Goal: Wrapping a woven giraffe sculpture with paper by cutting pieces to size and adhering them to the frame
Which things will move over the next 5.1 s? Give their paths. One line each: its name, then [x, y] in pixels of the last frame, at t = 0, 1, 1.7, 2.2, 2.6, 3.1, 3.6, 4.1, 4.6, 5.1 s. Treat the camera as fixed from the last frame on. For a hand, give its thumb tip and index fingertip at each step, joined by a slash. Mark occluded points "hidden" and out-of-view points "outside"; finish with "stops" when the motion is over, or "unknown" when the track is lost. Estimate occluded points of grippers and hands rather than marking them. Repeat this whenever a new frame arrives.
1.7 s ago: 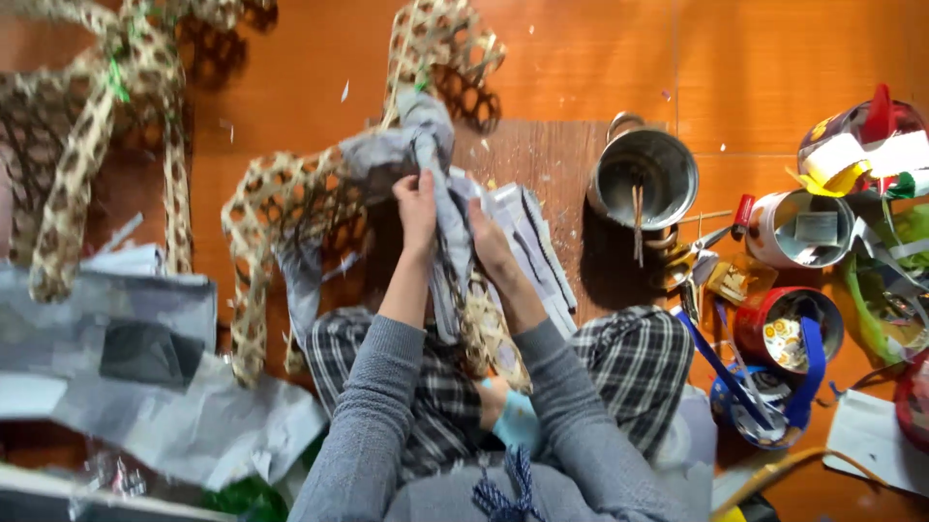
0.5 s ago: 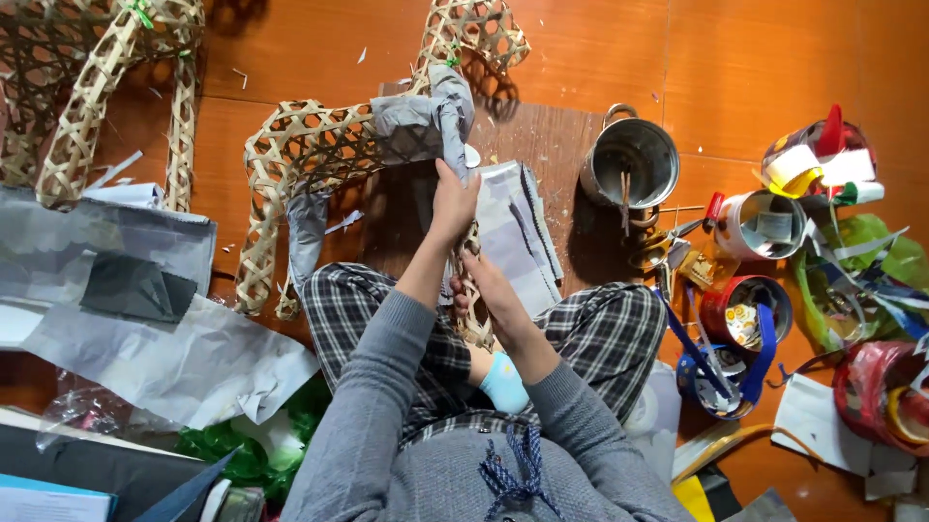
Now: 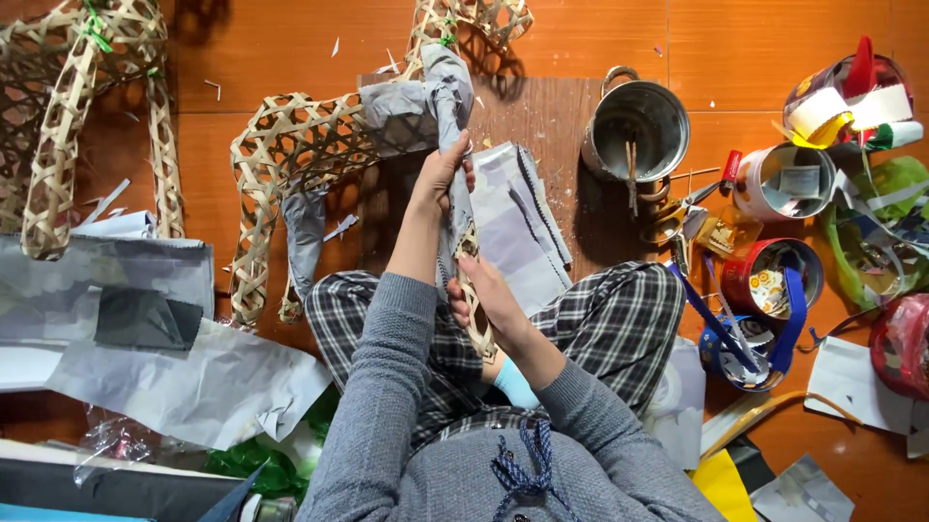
woven bamboo giraffe frame: [363, 123] [356, 118] [435, 34] [421, 29] stops
pair of wooden chopsticks: [631, 178] [631, 178] [631, 178] [631, 178] [631, 178] [648, 166] [614, 177] [642, 192] stops
small gray patterned paper sheet: [511, 225] [511, 225] [511, 225] [511, 225] [488, 224] [494, 230] [490, 227] [476, 223] [493, 222] [515, 234]
crumpled gray paper piece: [454, 174] [451, 170] [542, 48] [575, 42] stops
small paper scrap: hidden hidden hidden hidden hidden hidden hidden [450, 208] [467, 164] [728, 295]
left hand: [472, 133]/[466, 151] [386, 150]/[384, 170] [334, 173]/[333, 163] [455, 263]/[452, 263] [477, 270]/[447, 281] [464, 277]/[455, 281] [470, 282]/[463, 287] [477, 281]/[455, 253] [478, 278]/[467, 267] [469, 251]/[455, 246]
right hand: [459, 257]/[451, 251] [472, 327]/[476, 290] [622, 152]/[608, 117] [481, 303]/[492, 263] [496, 247]/[501, 253] [647, 204]/[651, 194] [617, 202]/[607, 193] [472, 182]/[475, 172] [466, 169]/[467, 161] [719, 299]/[734, 300]

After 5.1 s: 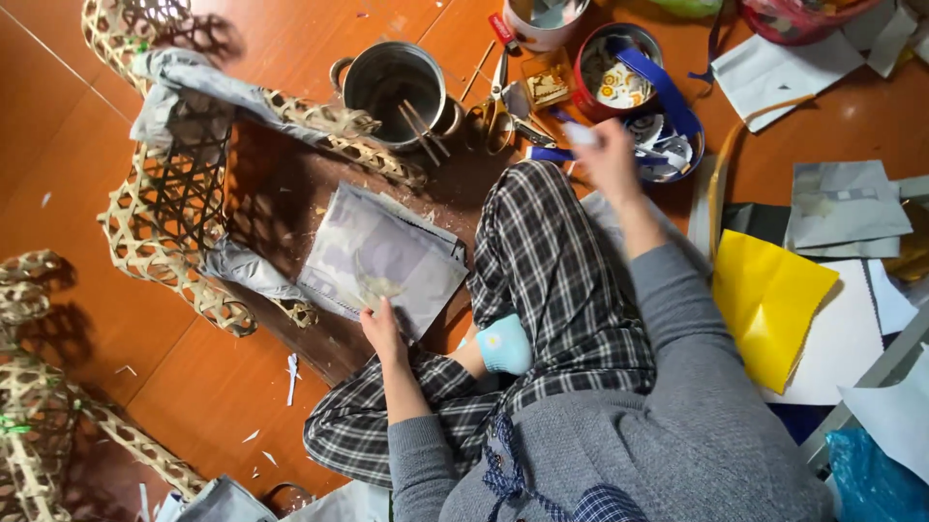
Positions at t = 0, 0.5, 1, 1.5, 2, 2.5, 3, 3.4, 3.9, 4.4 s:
pair of wooden chopsticks: [424, 132] [424, 132] [399, 140] [368, 181] [419, 235] [374, 246] [371, 314] [443, 291] [344, 287] [420, 328]
small gray patterned paper sheet: [386, 261] [373, 259] [376, 264] [362, 268] [362, 249] [368, 249] [364, 253] [375, 242] [367, 243] [378, 247]
left hand: [385, 296]/[376, 302] [371, 311]/[361, 312] [354, 314]/[357, 312] [357, 319]/[350, 315] [365, 295]/[364, 293] [370, 299]/[372, 297] [365, 303]/[374, 300] [383, 296]/[385, 291] [381, 297]/[383, 293] [380, 306]/[382, 299]
right hand: [576, 143]/[586, 132] [534, 145]/[529, 141] [422, 170]/[421, 151] [396, 216]/[384, 214] [431, 257]/[419, 241] [425, 274]/[398, 249] [431, 337]/[398, 315] [478, 319]/[471, 292] [399, 305]/[364, 288] [469, 348]/[439, 333]

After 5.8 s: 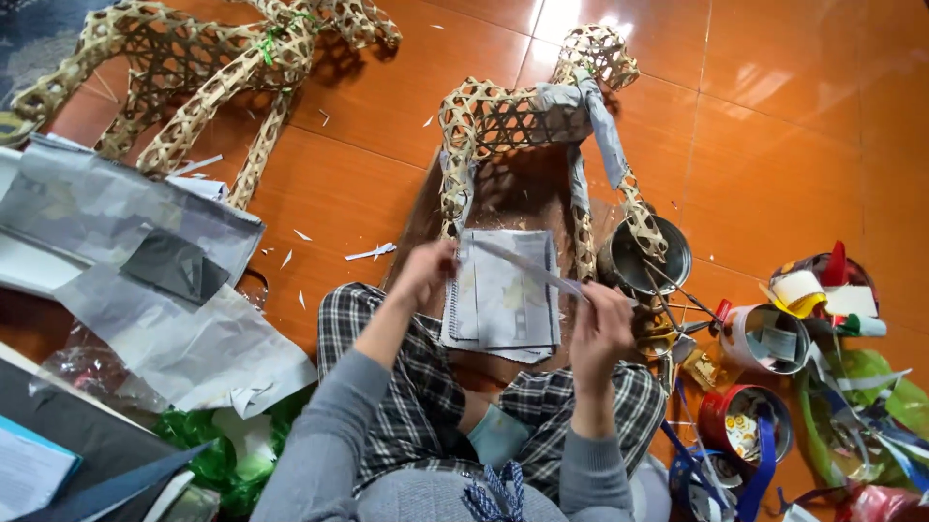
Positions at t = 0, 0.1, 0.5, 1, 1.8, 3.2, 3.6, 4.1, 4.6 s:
woven bamboo giraffe frame: [530, 116] [530, 116] [523, 123] [495, 174] [511, 157] [493, 193] [500, 195] [506, 178] [446, 160]
small gray patterned paper sheet: [525, 268] [533, 275] [502, 355] [492, 346] [445, 296] [457, 261] [459, 270] [448, 265] [422, 267]
crumpled gray paper piece: [605, 138] [605, 138] [605, 138] [605, 138] [597, 158] [621, 224] [628, 228] [623, 199] [558, 150]
left hand: [453, 242]/[460, 248] [435, 201]/[447, 212] [456, 205]/[465, 212] [446, 317]/[449, 316] [449, 219]/[450, 199] [478, 275]/[426, 237] [479, 272]/[460, 262] [471, 255]/[451, 257] [430, 254]/[417, 254]
right hand: [577, 292]/[578, 290] [584, 320]/[579, 315] [528, 419]/[520, 414] [504, 279]/[488, 261] [457, 202]/[460, 182] [466, 298]/[470, 288] [487, 310]/[507, 289] [531, 259]/[532, 260] [650, 307]/[647, 305]

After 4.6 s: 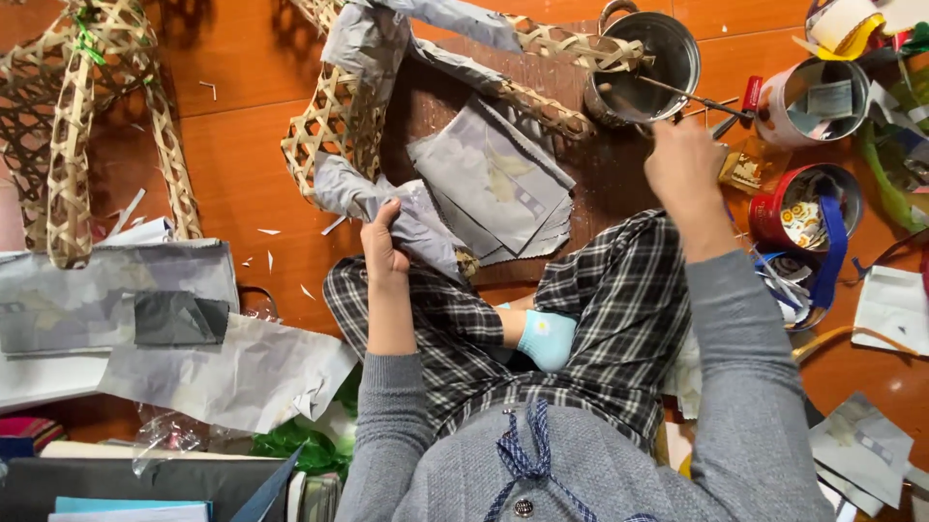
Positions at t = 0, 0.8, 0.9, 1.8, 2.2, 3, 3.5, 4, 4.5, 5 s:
woven bamboo giraffe frame: [353, 90] [366, 95] [368, 91] [362, 86] [357, 74] outside stops
pair of wooden chopsticks: [679, 99] [481, 210] [466, 219] [654, 96] [669, 105] stops
small gray patterned paper sheet: [399, 215] [373, 219] [370, 217] [370, 217] [379, 202] [318, 6] stops
long gray patterned paper strip: [232, 373] [232, 373] [232, 373] [232, 373] [232, 373] [232, 373] [221, 365] [194, 375] [348, 359] [454, 242]
crumpled gray paper piece: [467, 20] [370, 64] [366, 66] [372, 46] [428, 5] outside outside outside hidden hidden
left hand: [399, 199]/[388, 202] [388, 200]/[396, 193] [390, 197]/[402, 188] [358, 210]/[383, 176] [379, 194]/[385, 196] [370, 150]/[353, 139] [343, 362]/[322, 353] [243, 379]/[247, 389] [465, 328]/[463, 313] [372, 293]/[327, 267]
right hand: [666, 143]/[661, 141] [525, 250]/[495, 229] [508, 245]/[480, 231] [650, 141]/[651, 112] [580, 198]/[578, 184] [574, 197]/[569, 180] [561, 191]/[566, 195] [558, 216]/[559, 209] [473, 300]/[468, 281] [553, 211]/[565, 185]

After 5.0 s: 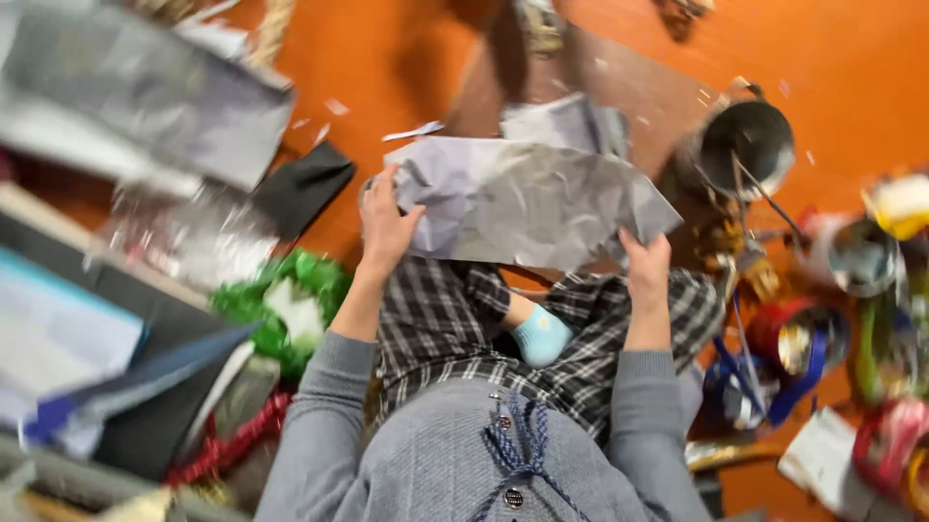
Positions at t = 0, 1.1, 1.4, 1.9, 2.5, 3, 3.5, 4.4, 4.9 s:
pair of wooden chopsticks: [750, 196] [781, 219] [791, 225] [787, 210] [765, 194] [610, 240] [593, 244] [612, 260] [653, 235]
long gray patterned paper strip: [525, 203] [581, 172] [596, 166] [591, 157] [606, 160] [603, 163] [595, 164] [588, 167] [585, 164]
left hand: [419, 211]/[396, 164] [468, 139]/[451, 126] [482, 136]/[471, 109] [477, 132]/[467, 106] [485, 147]/[477, 129] [488, 154]/[485, 138] [484, 153]/[481, 139] [469, 150]/[468, 142] [463, 153]/[463, 147]
right hand: [613, 226]/[634, 209] [769, 229]/[763, 229] [742, 241]/[729, 233] [786, 255]/[796, 239] [732, 230]/[728, 222] [620, 246]/[613, 244] [574, 271]/[569, 267] [593, 278]/[594, 273] [625, 247]/[637, 241]

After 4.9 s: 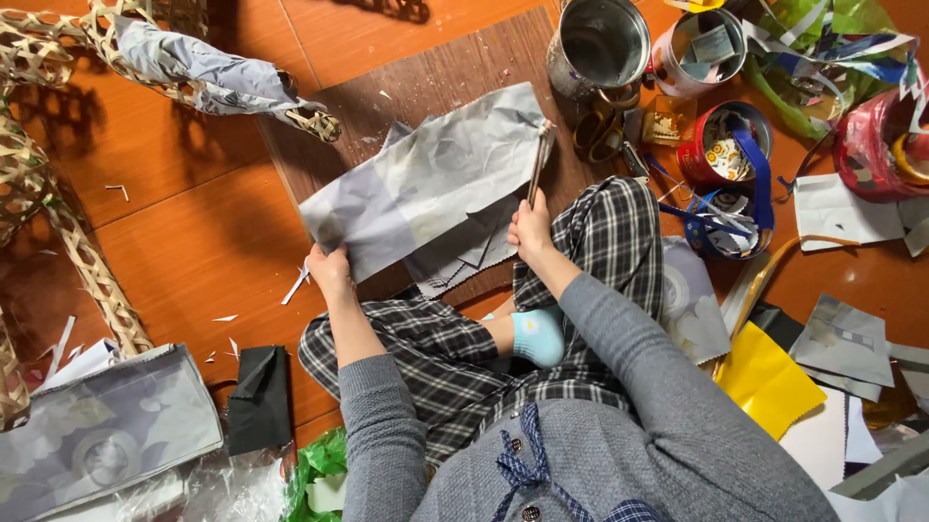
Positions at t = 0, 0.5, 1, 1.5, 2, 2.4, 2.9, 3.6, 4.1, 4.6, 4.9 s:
pair of wooden chopsticks: [539, 167] [516, 172] [517, 161] [575, 184] [593, 59] [580, 90] [587, 74] [533, 150] [432, 218] [337, 184] [381, 282]
left hand: [342, 245]/[337, 241] [339, 250]/[336, 243] [337, 249]/[335, 241] [337, 251]/[335, 247] [344, 250]/[336, 244] [357, 252]/[336, 239] [352, 254]/[331, 241] [348, 262]/[333, 249] [356, 257]/[343, 248] [351, 266]/[339, 249] [333, 257]/[341, 255]
right hand: [525, 198]/[530, 184] [541, 222]/[533, 191] [527, 190]/[523, 172] [556, 207]/[554, 204] [591, 116]/[587, 110] [595, 117]/[594, 111] [590, 136]/[573, 131] [534, 194]/[534, 174] [452, 266]/[441, 246] [396, 223]/[369, 195] [419, 315]/[409, 301]

